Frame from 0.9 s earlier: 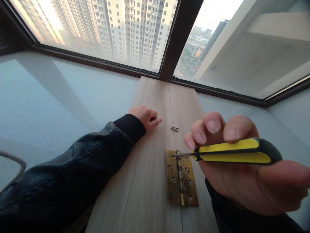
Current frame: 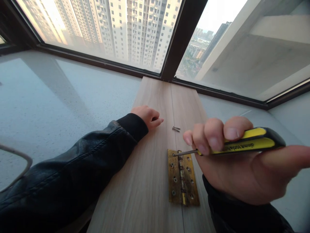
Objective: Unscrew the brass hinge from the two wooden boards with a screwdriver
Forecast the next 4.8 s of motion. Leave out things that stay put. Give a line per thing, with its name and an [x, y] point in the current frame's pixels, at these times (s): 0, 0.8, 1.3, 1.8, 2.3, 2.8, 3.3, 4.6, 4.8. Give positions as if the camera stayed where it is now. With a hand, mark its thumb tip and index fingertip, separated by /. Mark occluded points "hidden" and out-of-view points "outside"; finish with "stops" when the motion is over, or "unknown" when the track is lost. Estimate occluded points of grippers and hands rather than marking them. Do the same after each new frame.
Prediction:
yellow and black screwdriver: [230, 144] [234, 146] [237, 147] [234, 151] [232, 147] [229, 155] [230, 151] stops

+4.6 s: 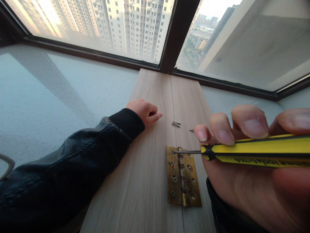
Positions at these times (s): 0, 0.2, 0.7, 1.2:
yellow and black screwdriver: [245, 151] [245, 151] [243, 153] [239, 159]

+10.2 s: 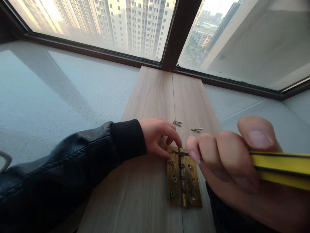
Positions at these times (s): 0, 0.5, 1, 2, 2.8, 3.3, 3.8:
yellow and black screwdriver: [254, 165] hidden hidden [283, 142] hidden hidden hidden
small metal screw: [173, 152] [175, 152] [176, 152] [176, 134] [177, 128] stops
left hand: [172, 159]/[177, 151] [164, 127]/[164, 128] [177, 157]/[180, 152] [185, 125]/[164, 132] [168, 117]/[154, 123] stops

